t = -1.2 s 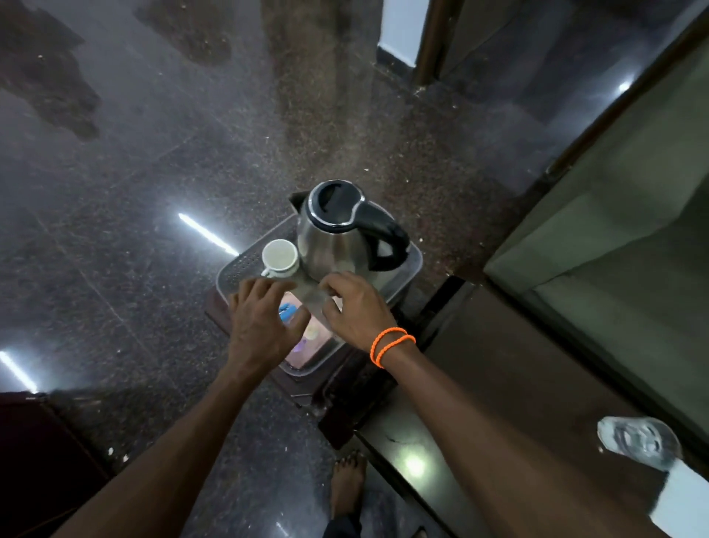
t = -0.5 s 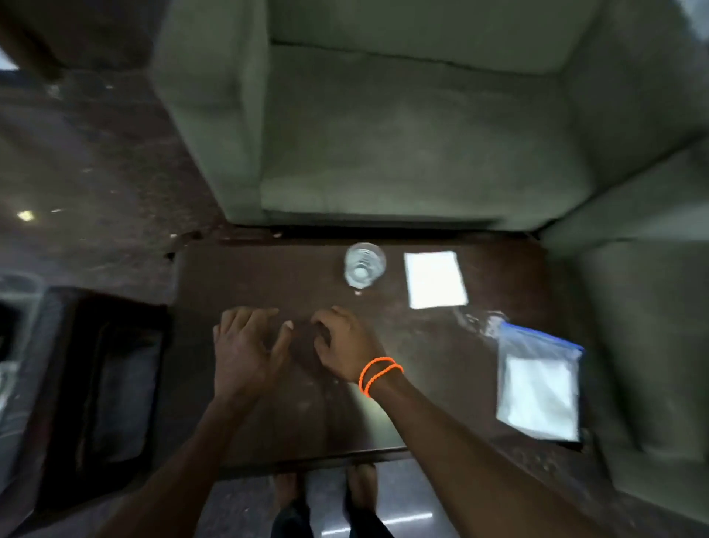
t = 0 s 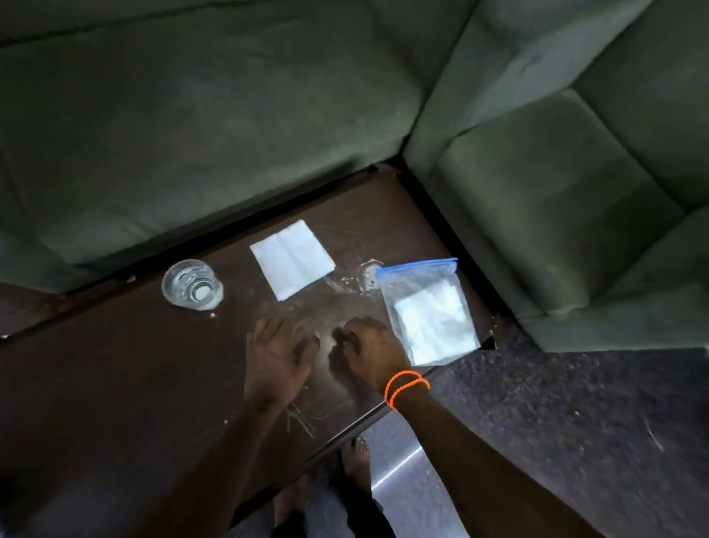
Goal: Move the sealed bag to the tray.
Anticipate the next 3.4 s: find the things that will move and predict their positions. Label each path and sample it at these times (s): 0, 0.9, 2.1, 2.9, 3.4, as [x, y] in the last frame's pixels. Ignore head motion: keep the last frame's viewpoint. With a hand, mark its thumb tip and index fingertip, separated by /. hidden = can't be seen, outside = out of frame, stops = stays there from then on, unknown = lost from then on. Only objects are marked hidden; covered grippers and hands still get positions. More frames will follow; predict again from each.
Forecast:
clear zip bag with blue seal and white napkins: [429, 314] [421, 316] [104, 314] outside outside
left hand: [312, 341]/[304, 332] [413, 315]/[395, 315] [58, 357]/[37, 309] outside outside
right hand: [349, 347]/[344, 340] [457, 321]/[462, 311] [128, 271]/[157, 256] outside outside

